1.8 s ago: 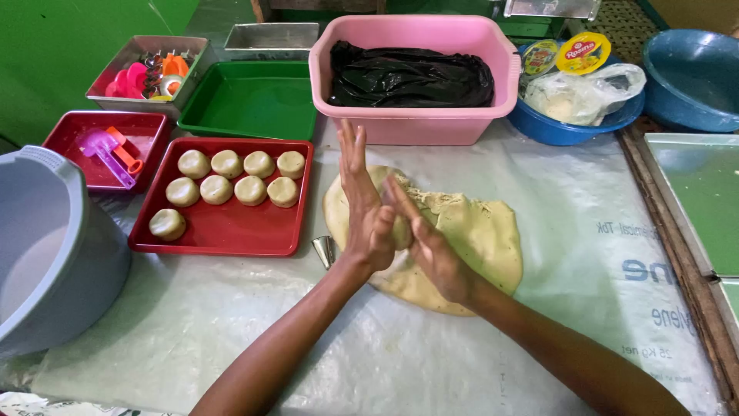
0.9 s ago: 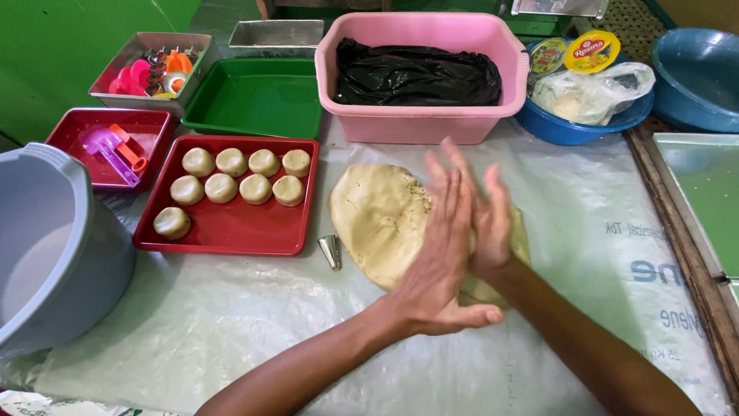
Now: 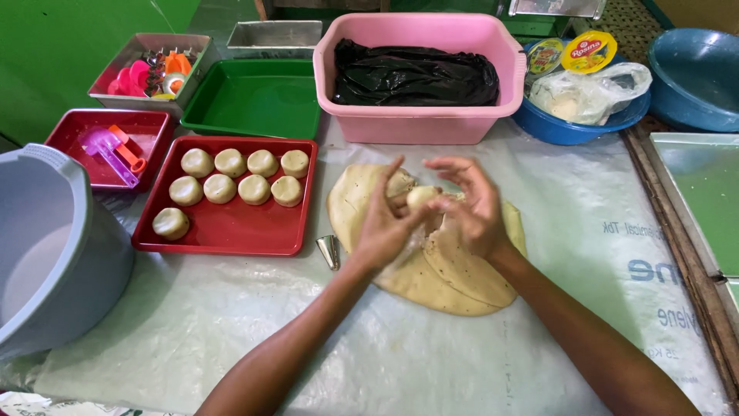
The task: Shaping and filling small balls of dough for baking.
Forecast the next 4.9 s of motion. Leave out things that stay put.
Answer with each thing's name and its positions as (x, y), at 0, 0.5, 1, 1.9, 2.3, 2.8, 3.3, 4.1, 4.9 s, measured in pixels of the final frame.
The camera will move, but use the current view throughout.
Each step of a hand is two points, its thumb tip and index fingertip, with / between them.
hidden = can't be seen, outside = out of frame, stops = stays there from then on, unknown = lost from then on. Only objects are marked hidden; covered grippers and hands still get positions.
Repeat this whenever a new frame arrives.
round dough ball: (424, 200) (424, 204) (420, 208) (425, 209) (428, 217) (434, 207) (428, 217) (425, 208) (425, 216)
left hand: (433, 208)/(398, 156) (435, 214)/(413, 170) (419, 190)/(412, 168) (431, 205)/(419, 172) (431, 206)/(417, 170) (439, 217)/(423, 170) (434, 209)/(421, 174) (437, 209)/(429, 177) (431, 203)/(422, 172)
right hand: (431, 200)/(433, 159) (415, 213)/(413, 185) (407, 226)/(416, 192) (404, 226)/(407, 187) (404, 227)/(413, 196) (413, 220)/(422, 196) (401, 225)/(410, 198) (410, 224)/(421, 198) (404, 227)/(410, 201)

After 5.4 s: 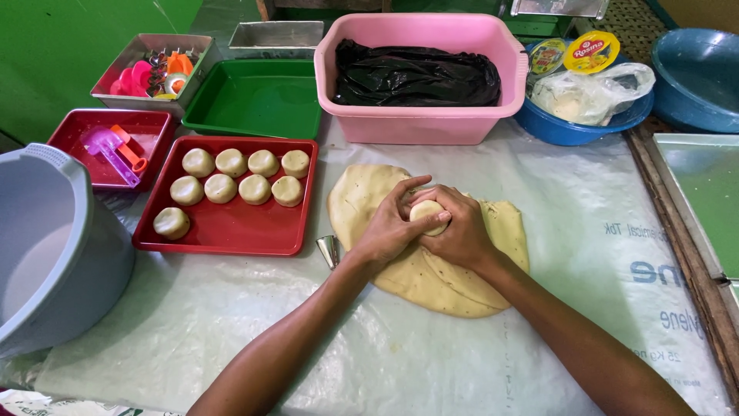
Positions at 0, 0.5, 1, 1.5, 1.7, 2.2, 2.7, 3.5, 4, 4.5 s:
round dough ball: (428, 217) (432, 211) (433, 215) (425, 211) (429, 211) (434, 212) (418, 207) (412, 206) stops
left hand: (446, 219)/(430, 174) (439, 221)/(424, 178) (435, 208)/(428, 180) (437, 208)/(427, 175) (444, 217)/(430, 175) (447, 233)/(430, 178) (453, 228)/(439, 182) (454, 218)/(438, 205) (450, 225)/(436, 211) (449, 225)/(438, 210)
right hand: (415, 221)/(413, 208) (425, 210)/(422, 202) (412, 221)/(417, 206) (405, 228)/(413, 198) (417, 221)/(420, 198) (418, 219)/(415, 202) (416, 220)/(417, 191) (415, 213)/(411, 192) stops

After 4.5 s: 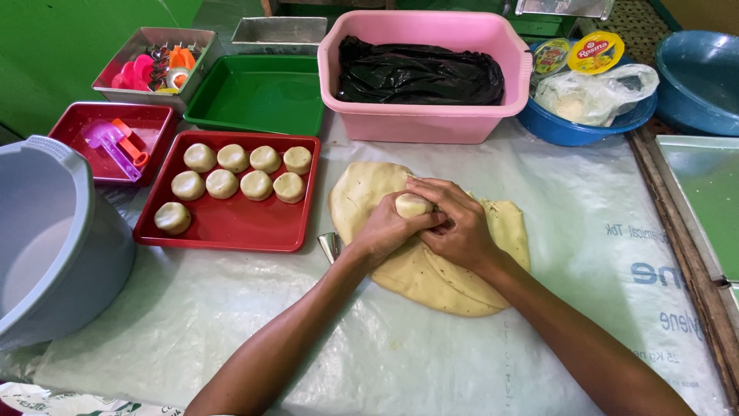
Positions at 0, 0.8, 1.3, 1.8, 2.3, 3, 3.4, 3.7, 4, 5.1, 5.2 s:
round dough ball: (413, 206) (415, 211) (418, 211) (414, 207) (424, 197) (427, 203) (432, 216) (433, 213) stops
left hand: (452, 223)/(440, 208) (444, 228)/(438, 214) (447, 230)/(441, 217) (453, 227)/(438, 207) (423, 185)/(417, 179) (428, 193)/(413, 166) (449, 217)/(428, 168) (450, 220)/(428, 172) (453, 226)/(436, 174) (455, 224)/(430, 167) (455, 223)/(432, 168)
right hand: (413, 212)/(408, 188) (409, 214)/(403, 196) (419, 209)/(402, 194) (408, 236)/(407, 181) (410, 214)/(422, 182) (414, 216)/(414, 182) (414, 218)/(415, 193) (422, 212)/(419, 203) (417, 217)/(417, 202) stops

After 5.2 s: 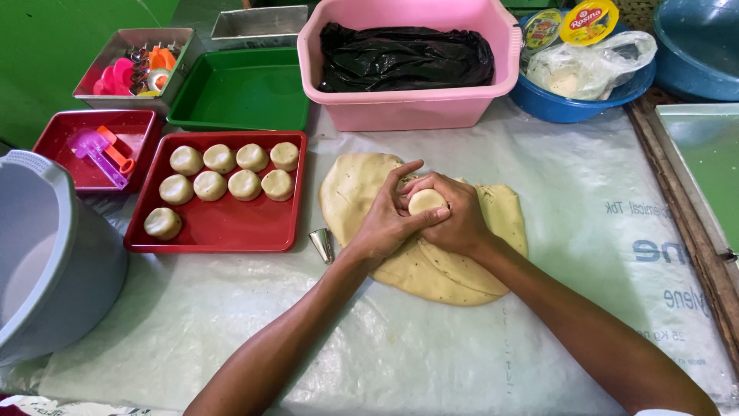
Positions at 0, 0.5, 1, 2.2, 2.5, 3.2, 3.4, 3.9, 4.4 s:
round dough ball: (427, 205) (427, 208) (422, 203) (426, 148) (347, 130) (179, 220) (179, 226) (196, 220) (196, 220)
left hand: (444, 214)/(419, 159) (440, 209)/(418, 162) (427, 193)/(413, 163) (338, 187)/(359, 177) (357, 186)/(376, 189) (389, 198)/(394, 198) (395, 201)/(398, 203) (413, 208)/(413, 204) (415, 197)/(415, 188)
right hand: (403, 208)/(408, 198) (402, 210)/(408, 201) (401, 219)/(399, 184) (414, 146)/(403, 127) (323, 139)/(306, 109) (173, 233)/(149, 218) (175, 235)/(150, 224) (152, 203)/(151, 195) (425, 151)/(425, 148)

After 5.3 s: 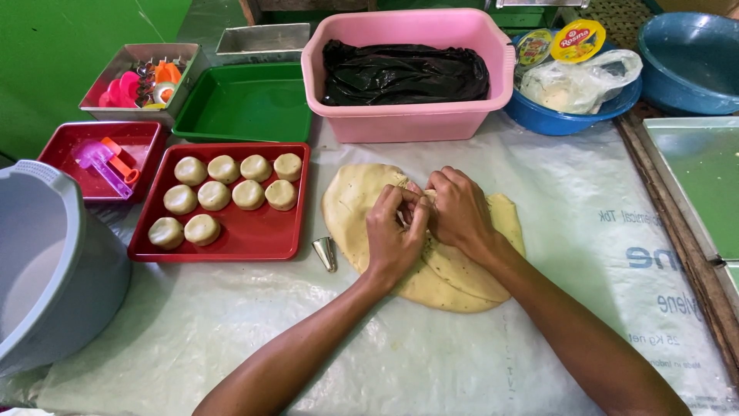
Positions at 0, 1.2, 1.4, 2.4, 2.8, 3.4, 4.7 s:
rough lump of dough: hidden hidden (451, 172) (429, 173) (389, 201) (399, 198) (407, 212)
left hand: (424, 201)/(420, 209) (438, 204)/(420, 177) (440, 204)/(422, 179) (402, 180)/(408, 166) (393, 174)/(409, 166) (418, 185)/(425, 189) (410, 204)/(431, 191)
right hand: (425, 203)/(432, 197) (433, 160)/(438, 192) (454, 143)/(451, 176) (451, 154)/(430, 145) (390, 207)/(391, 196) (437, 167)/(425, 164) (456, 211)/(444, 204)

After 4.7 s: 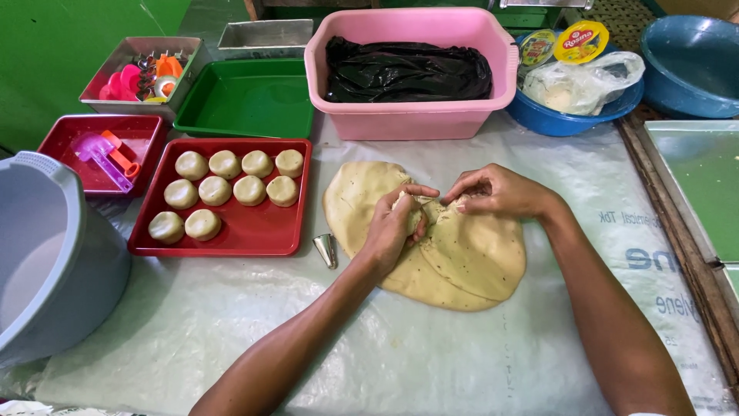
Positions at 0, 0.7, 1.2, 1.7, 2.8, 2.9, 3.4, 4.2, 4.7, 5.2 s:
rough lump of dough: (412, 214) (414, 217) (413, 219) (415, 219) (414, 216) (413, 215) (412, 217) (411, 226) (411, 226) (393, 202)
small scrap of dough: hidden hidden (463, 202) (463, 196) (454, 163) (436, 174) hidden hidden hidden hidden
left hand: (416, 206)/(436, 193) (421, 205)/(440, 200) (420, 204)/(440, 203) (422, 199)/(442, 203) (418, 185)/(439, 196) (414, 182)/(435, 193) (417, 176)/(434, 191) (417, 206)/(426, 227) (419, 208)/(424, 233) (385, 189)/(435, 197)
right hand: (461, 213)/(448, 206) (462, 203)/(454, 199) (462, 216)/(452, 204) (462, 207)/(456, 201) (448, 170)/(446, 154) (432, 182)/(426, 166) (423, 205)/(395, 159) (453, 165)/(446, 131) (421, 194)/(416, 155) (397, 215)/(386, 175)

